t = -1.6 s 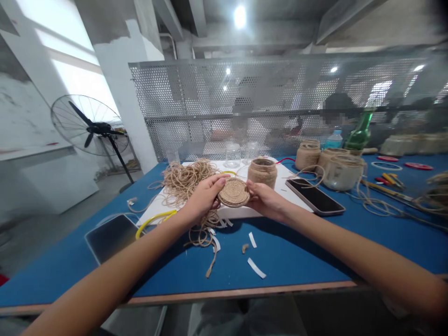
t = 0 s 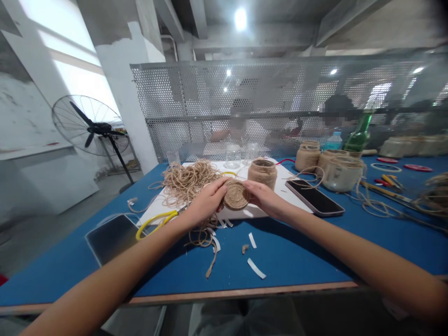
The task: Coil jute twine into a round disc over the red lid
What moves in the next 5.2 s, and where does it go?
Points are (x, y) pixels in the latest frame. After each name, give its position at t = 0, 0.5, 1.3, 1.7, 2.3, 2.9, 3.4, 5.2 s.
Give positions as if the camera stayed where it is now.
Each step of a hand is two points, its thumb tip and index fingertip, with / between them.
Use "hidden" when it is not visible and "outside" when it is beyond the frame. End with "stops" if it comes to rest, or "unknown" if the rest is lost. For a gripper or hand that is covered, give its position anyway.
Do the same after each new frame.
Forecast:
right hand: (244, 185)/(236, 187) (246, 185)/(242, 187) (245, 185)/(245, 188) (245, 186)/(245, 188) (245, 187)/(238, 194) (248, 184)/(244, 187) (246, 185)/(245, 188) (246, 184)/(241, 187)

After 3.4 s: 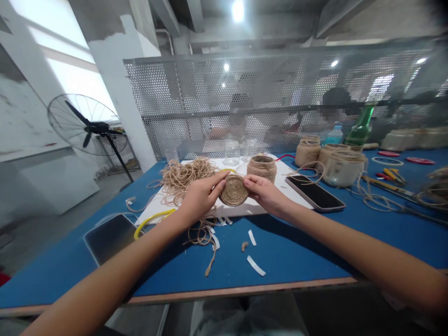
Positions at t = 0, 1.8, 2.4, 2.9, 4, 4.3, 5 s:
left hand: (225, 184)/(231, 172) (227, 182)/(234, 176) (224, 179)/(233, 180) (224, 183)/(227, 188) (219, 179)/(222, 183) (215, 177)/(217, 182) (194, 163)/(193, 174)

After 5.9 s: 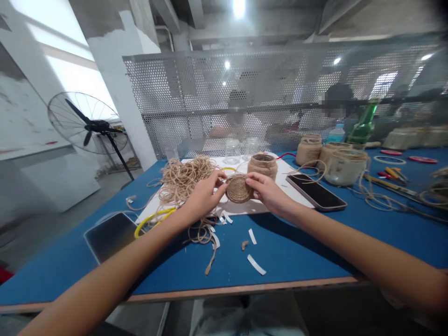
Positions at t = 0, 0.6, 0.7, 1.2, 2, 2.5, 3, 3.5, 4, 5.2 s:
round coiled jute twine disc: (239, 189) (238, 192) (238, 192) (238, 193) (237, 199) (236, 193) (235, 197) stops
left hand: (228, 186)/(229, 179) (224, 187)/(230, 182) (224, 187)/(229, 182) (227, 189)/(235, 180) (229, 191)/(242, 181) (230, 186)/(234, 178) (230, 187)/(232, 188) (232, 189)/(236, 189) (231, 185)/(233, 191) (227, 188)/(232, 191)
right hand: (245, 180)/(243, 181) (244, 182)/(242, 182) (243, 182)/(242, 183) (245, 184)/(246, 185) (242, 187)/(241, 191) (243, 185)/(242, 188) (241, 189)/(240, 193) (241, 189)/(240, 196) (243, 186)/(240, 192) (241, 190)/(239, 191)

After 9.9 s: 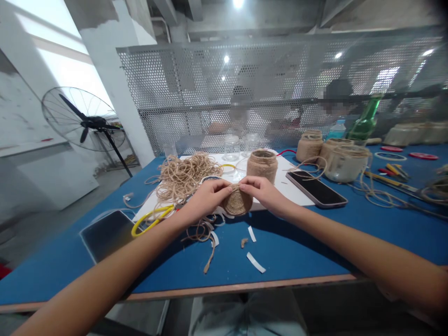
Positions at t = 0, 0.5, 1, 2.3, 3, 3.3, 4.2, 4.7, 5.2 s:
round coiled jute twine disc: (237, 200) (237, 198) (237, 201) (243, 191) (244, 190) (244, 191) (240, 194) (230, 187) (229, 193)
left hand: (233, 189)/(236, 193) (232, 188)/(237, 188) (234, 190)/(237, 194) (236, 192)/(239, 172) (240, 197)/(241, 174) (241, 199)/(243, 176) (232, 184)/(234, 174) (221, 175)/(230, 168) (226, 179)/(230, 173)
right hand: (239, 186)/(238, 191) (241, 185)/(238, 189) (238, 188)/(239, 195) (247, 176)/(244, 182) (247, 175)/(244, 182) (248, 175)/(244, 181) (243, 181)/(240, 187) (238, 185)/(229, 185) (236, 192)/(229, 192)

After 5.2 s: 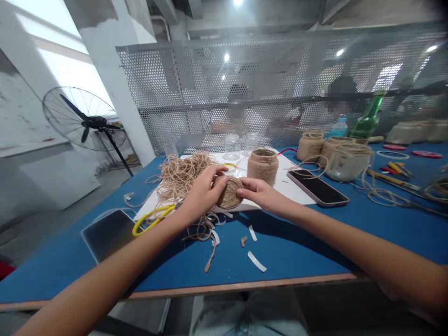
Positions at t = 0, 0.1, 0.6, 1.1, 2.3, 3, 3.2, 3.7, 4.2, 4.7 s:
round coiled jute twine disc: (229, 192) (230, 193) (228, 191) (228, 194) (233, 197) (235, 200) (235, 199) (231, 198) stops
left hand: (226, 178)/(230, 172) (229, 182)/(233, 176) (224, 177)/(225, 178) (230, 180)/(232, 183) (231, 185)/(234, 184) (229, 186)/(231, 186) (228, 186)/(231, 186) (231, 184)/(234, 187) (233, 185)/(230, 192) (231, 184)/(229, 193)
right hand: (236, 191)/(229, 191) (236, 192)/(229, 191) (238, 190)/(231, 191) (236, 191)/(234, 193) (239, 189)/(236, 192) (240, 188)/(238, 192) (240, 188)/(237, 191) (240, 190)/(236, 192) (239, 187)/(237, 193) (240, 190)/(241, 198)

